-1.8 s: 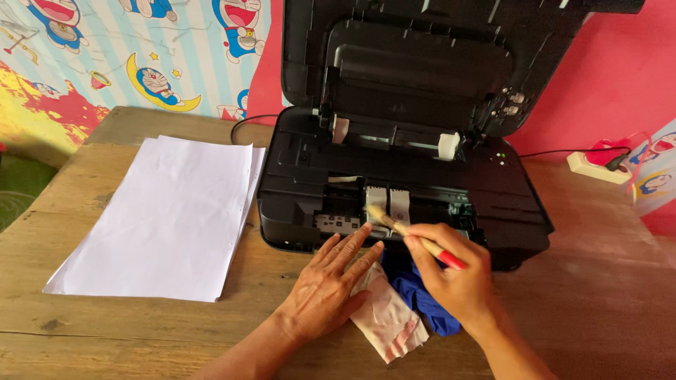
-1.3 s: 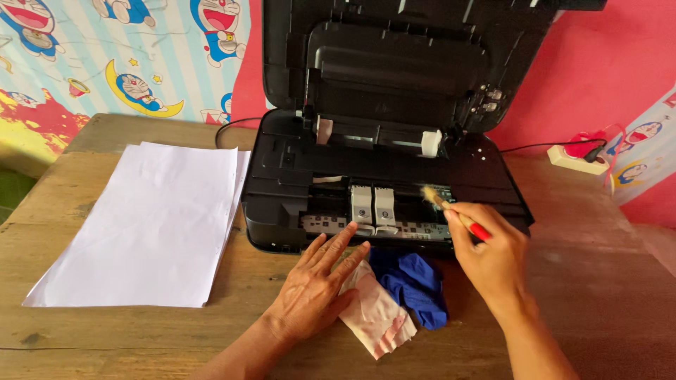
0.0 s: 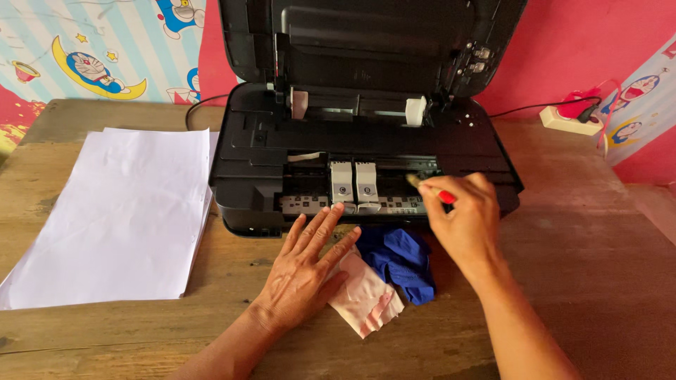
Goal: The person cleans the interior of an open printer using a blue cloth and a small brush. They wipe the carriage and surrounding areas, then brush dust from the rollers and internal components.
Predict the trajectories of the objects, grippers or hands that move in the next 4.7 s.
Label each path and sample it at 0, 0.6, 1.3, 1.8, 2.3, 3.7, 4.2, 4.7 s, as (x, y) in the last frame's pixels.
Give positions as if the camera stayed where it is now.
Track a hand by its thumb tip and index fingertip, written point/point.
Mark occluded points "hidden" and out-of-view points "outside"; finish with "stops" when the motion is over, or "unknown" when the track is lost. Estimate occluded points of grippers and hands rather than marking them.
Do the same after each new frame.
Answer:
small wooden paintbrush with red tip: (430, 189) (432, 182) (427, 173) (432, 170) (429, 195) (323, 179) (340, 193) (350, 206)
left hand: (343, 275)/(358, 230) (344, 276)/(359, 233) (348, 275)/(364, 236) (363, 285)/(374, 246) (367, 294)/(375, 248) (358, 299)/(355, 245) (357, 298)/(346, 242) (354, 296)/(345, 244)
right hand: (423, 188)/(427, 181) (424, 181)/(428, 177) (423, 167)/(429, 169) (423, 167)/(436, 170) (419, 188)/(426, 192) (313, 182)/(314, 180) (332, 194)/(335, 191) (346, 206)/(345, 202)

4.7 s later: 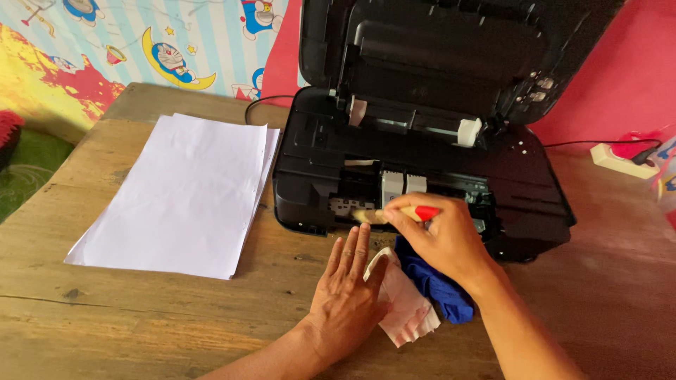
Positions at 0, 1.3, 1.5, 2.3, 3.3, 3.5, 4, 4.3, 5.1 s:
small wooden paintbrush with red tip: (395, 214) (444, 127) (451, 123) (405, 113) (408, 114) (422, 116) (428, 117) (424, 116) (449, 111)
left hand: (386, 302)/(382, 251) (400, 188)/(373, 137) stops
right hand: (391, 213)/(389, 209) (437, 129)/(441, 118) (445, 124)/(450, 116) (406, 115)/(408, 103) (402, 116)/(403, 103) (418, 115)/(419, 107) (419, 117)/(422, 110) (420, 112)/(419, 104) (442, 102)/(448, 105)

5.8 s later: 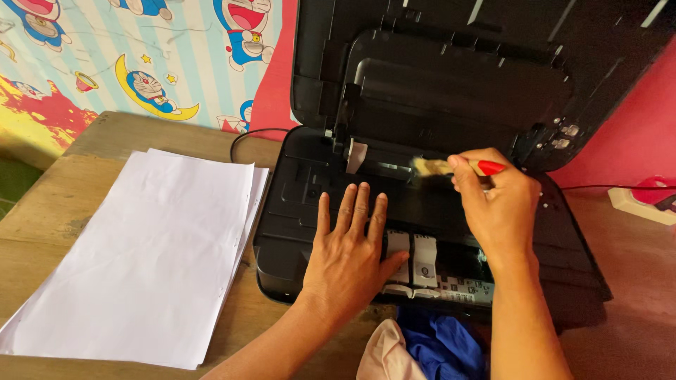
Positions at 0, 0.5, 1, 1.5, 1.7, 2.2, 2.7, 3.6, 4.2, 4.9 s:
small wooden paintbrush with red tip: (458, 167) (455, 163) (455, 165) (455, 161) (445, 170) (433, 165) (401, 174) (504, 177) (521, 167) (477, 171)
left hand: (407, 254)/(379, 191) (408, 253)/(379, 191) (408, 253)/(379, 191) (408, 253)/(379, 191) (407, 253)/(379, 191) (407, 252)/(379, 192) (408, 253)/(379, 192) (404, 254)/(379, 192) (432, 290)/(419, 226) (435, 302)/(420, 227)
right hand: (454, 158)/(454, 158) (453, 156)/(454, 158) (450, 158)/(452, 159) (453, 155)/(454, 154) (439, 165)/(437, 164) (424, 161)/(428, 153) (402, 174)/(400, 164) (501, 166)/(502, 169) (521, 153)/(523, 157) (482, 159)/(480, 165)

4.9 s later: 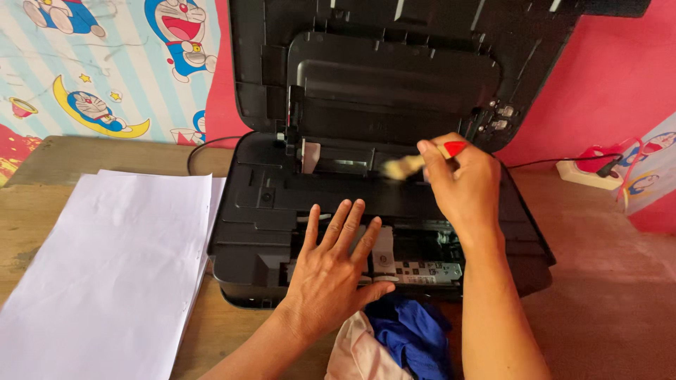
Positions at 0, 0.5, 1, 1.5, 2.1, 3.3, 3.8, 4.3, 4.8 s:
small wooden paintbrush with red tip: (425, 159) (459, 140) (437, 148) (407, 148) (356, 153) (351, 121) (334, 118) (343, 130) (290, 145)
left hand: (396, 288)/(376, 218) (395, 289)/(377, 219) (393, 288)/(373, 216) (366, 264)/(342, 196) stops
right hand: (428, 147)/(427, 153) (454, 140)/(455, 134) (434, 145)/(436, 144) (402, 150)/(403, 137) (355, 172)/(355, 149) (349, 110)/(353, 119) (338, 103)/(336, 108) (345, 120)/(344, 122) (292, 155)/(285, 137)

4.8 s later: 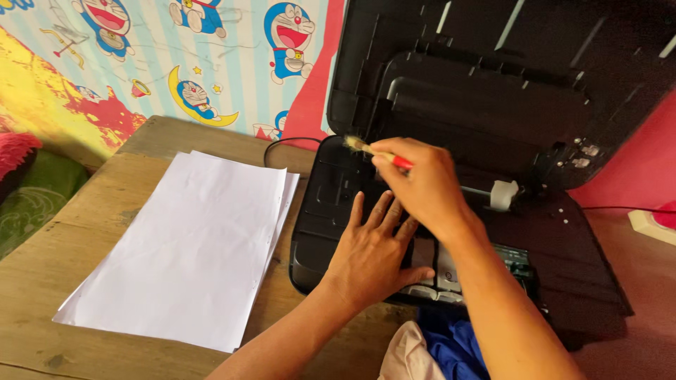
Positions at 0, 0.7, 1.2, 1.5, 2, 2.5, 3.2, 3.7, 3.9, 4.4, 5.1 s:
small wooden paintbrush with red tip: (378, 153) (363, 148) (343, 150) (352, 149) (394, 143) (352, 157) (357, 151) (372, 149) (362, 168) (385, 168) (370, 168)
left hand: (432, 273)/(414, 207) (431, 272)/(413, 205) (425, 266)/(413, 216) (424, 263)/(411, 220) (431, 272)/(413, 205) (422, 267)/(413, 217) (426, 271)/(403, 227) (432, 274)/(414, 204) stops
right hand: (379, 163)/(374, 146) (357, 151)/(351, 143) (337, 155)/(334, 142) (350, 158)/(346, 143) (406, 148)/(401, 137) (350, 167)/(359, 163) (356, 152)/(359, 148) (377, 146)/(375, 142) (367, 162)/(363, 164) (396, 165)/(392, 167) (383, 165)/(379, 165)

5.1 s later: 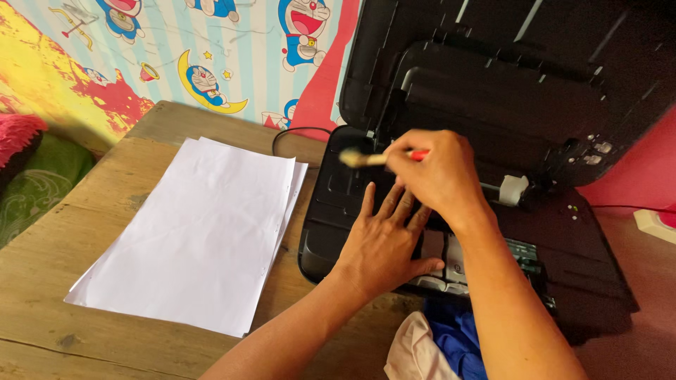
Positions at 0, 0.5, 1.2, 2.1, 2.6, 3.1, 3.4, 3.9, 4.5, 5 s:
small wooden paintbrush with red tip: (384, 158) (398, 156) (405, 140) (382, 137) (367, 133) (386, 155) (385, 180) (369, 181) (367, 202) (406, 208)
left hand: (443, 266)/(428, 194) (444, 265)/(432, 204) (383, 177)/(379, 161) (352, 145)/(348, 138) (350, 140)/(344, 133) (341, 151)/(335, 148) (369, 240)/(307, 170) (362, 264)/(297, 193) (361, 264)/(303, 193) (359, 269)/(301, 194)
right hand: (397, 155)/(393, 155) (413, 149)/(410, 153) (394, 150)/(391, 142) (371, 137)/(371, 139) (369, 134)/(364, 134) (385, 154)/(386, 153) (384, 180)/(383, 175) (370, 183)/(368, 178) (364, 204)/(363, 198) (403, 212)/(404, 202)

